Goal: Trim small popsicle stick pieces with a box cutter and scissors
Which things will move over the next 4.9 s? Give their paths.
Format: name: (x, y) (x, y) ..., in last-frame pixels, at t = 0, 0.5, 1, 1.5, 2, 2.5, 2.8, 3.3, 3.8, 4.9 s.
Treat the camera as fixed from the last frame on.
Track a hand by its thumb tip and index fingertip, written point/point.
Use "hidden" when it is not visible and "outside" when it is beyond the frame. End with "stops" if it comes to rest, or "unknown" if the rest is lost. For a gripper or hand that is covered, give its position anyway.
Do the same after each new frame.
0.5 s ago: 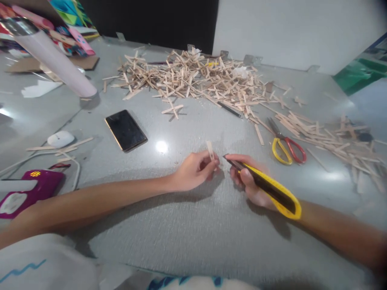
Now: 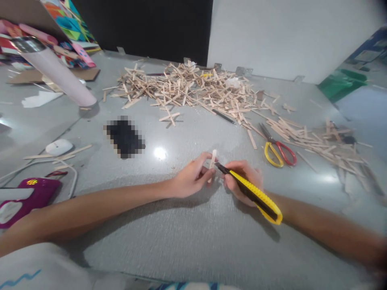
yellow box cutter: (250, 193) (252, 191) (251, 189) (252, 187) (254, 188) (257, 174) (257, 167) (259, 176) (259, 172) (211, 195)
small popsicle stick piece: (213, 159) (214, 160) (213, 160) (214, 161) (214, 163) (218, 158) (220, 160) (219, 160) (216, 156) (201, 149)
left hand: (218, 170)/(218, 165) (216, 174)/(218, 166) (215, 174)/(217, 166) (215, 174)/(216, 169) (215, 177)/(217, 170) (215, 170)/(222, 168) (214, 171)/(225, 165) (215, 172)/(223, 168) (214, 166)/(218, 165) (207, 155)/(202, 150)
right hand: (224, 176)/(226, 171) (224, 177)/(223, 170) (225, 176)/(224, 171) (225, 171)/(224, 172) (223, 171)/(224, 173) (229, 164)/(228, 167) (232, 158)/(231, 166) (230, 163)/(228, 166) (233, 159)/(230, 162) (277, 155)/(280, 157)

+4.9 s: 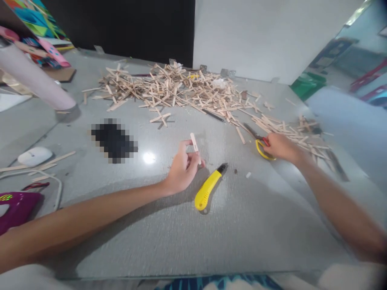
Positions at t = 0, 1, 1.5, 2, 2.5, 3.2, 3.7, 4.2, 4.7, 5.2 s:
red and yellow scissors: (260, 143) (254, 178) (251, 184) (250, 180) (249, 179) (247, 179) (244, 174) (240, 173) (241, 176) (242, 178)
small popsicle stick piece: (195, 147) (209, 123) (214, 128) (210, 121) (213, 124) (212, 124) (213, 125) (209, 128) stops
left hand: (202, 152)/(197, 148) (219, 126)/(218, 125) (220, 140)/(224, 129) (218, 138)/(222, 122) (216, 141)/(222, 127) (218, 137)/(220, 127) (216, 125)/(219, 140) (216, 121)/(216, 135) (216, 123)/(211, 135) (213, 124)/(211, 139)
right hand: (263, 149)/(266, 150) (246, 183)/(245, 194) (247, 189)/(242, 203) (245, 187)/(242, 197) (245, 188)/(242, 197) (233, 194)/(247, 196) (230, 187)/(243, 193) (235, 183)/(233, 188) (232, 184)/(242, 194) (230, 191)/(245, 195)

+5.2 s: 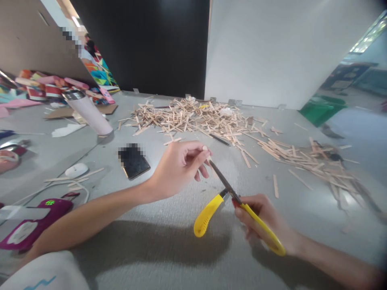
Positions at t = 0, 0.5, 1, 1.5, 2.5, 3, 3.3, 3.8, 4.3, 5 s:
red and yellow scissors: (241, 205) (245, 205) (248, 204) (245, 207) (242, 205) (243, 207) (240, 205) (233, 202) (232, 197) (232, 197)
small popsicle stick piece: (206, 155) (208, 158) (207, 162) (206, 163) (208, 157) (208, 157) (209, 157) (206, 160) (205, 151) (202, 137)
left hand: (211, 152)/(209, 165) (211, 154)/(209, 167) (210, 152)/(208, 162) (211, 152)/(206, 161) (217, 152)/(209, 160) (214, 155)/(209, 164) (212, 158)/(207, 168) (207, 168)/(206, 170) unknown
right hand: (227, 217)/(246, 224) (233, 212)/(257, 235) (244, 207)/(253, 232) (236, 211)/(251, 234) (229, 207)/(250, 232) (228, 214)/(253, 234) (228, 206)/(256, 241) (222, 204)/(238, 223) (225, 199)/(236, 220) (226, 199)/(236, 220)

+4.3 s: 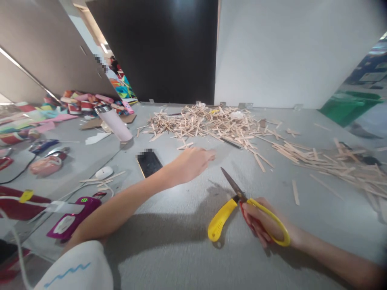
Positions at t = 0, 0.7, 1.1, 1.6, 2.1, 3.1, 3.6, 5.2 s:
red and yellow scissors: (246, 201) (246, 201) (246, 200) (249, 202) (264, 218) (259, 216) (263, 214) (263, 211)
small popsicle stick piece: (216, 154) (214, 141) (217, 144) (217, 144) (224, 158) (226, 163) (226, 162) hidden
right hand: (239, 203)/(252, 227) (240, 204)/(252, 226) (240, 202)/(252, 225) (245, 197)/(249, 221) (271, 220)/(260, 246) (251, 214)/(264, 249) (253, 213)/(273, 251) (256, 208)/(280, 247)

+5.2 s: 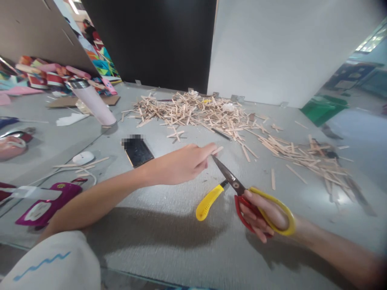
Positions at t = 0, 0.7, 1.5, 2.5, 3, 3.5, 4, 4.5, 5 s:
red and yellow scissors: (246, 193) (245, 196) (243, 201) (253, 190) (250, 199) (249, 199) (250, 198) (248, 199) (245, 203)
small popsicle stick piece: hidden (215, 154) (217, 151) stops
right hand: (240, 190)/(257, 222) (243, 193)/(255, 223) (232, 199)/(248, 231) (244, 187)/(262, 221) (250, 200)/(255, 233) (245, 194)/(258, 233) (247, 193)/(260, 231) (240, 198)/(256, 235) (235, 203)/(250, 235)

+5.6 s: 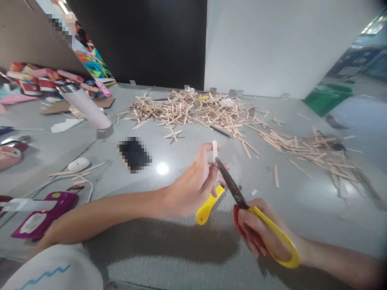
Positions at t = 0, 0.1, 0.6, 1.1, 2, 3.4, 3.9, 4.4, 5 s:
red and yellow scissors: (245, 209) (245, 209) (249, 203) (248, 202) (245, 198) (269, 188) (271, 202) (265, 209) (263, 211)
small popsicle stick piece: (215, 151) (215, 151) (215, 151) (214, 149) (209, 160) (221, 151) (199, 154) (201, 156) (200, 158)
left hand: (222, 164)/(220, 160) (221, 163)/(220, 160) (218, 164)/(220, 157) (212, 162)/(218, 157) (199, 165)/(216, 165) (208, 159)/(228, 159) (212, 162)/(207, 164) (212, 156)/(203, 169) (208, 160)/(203, 171)
right hand: (230, 210)/(250, 239) (230, 209)/(250, 239) (234, 201)/(266, 246) (242, 201)/(255, 235) (235, 201)/(264, 228) (260, 193)/(268, 220) (255, 207)/(262, 212) (251, 216)/(260, 226) (252, 220)/(258, 226)

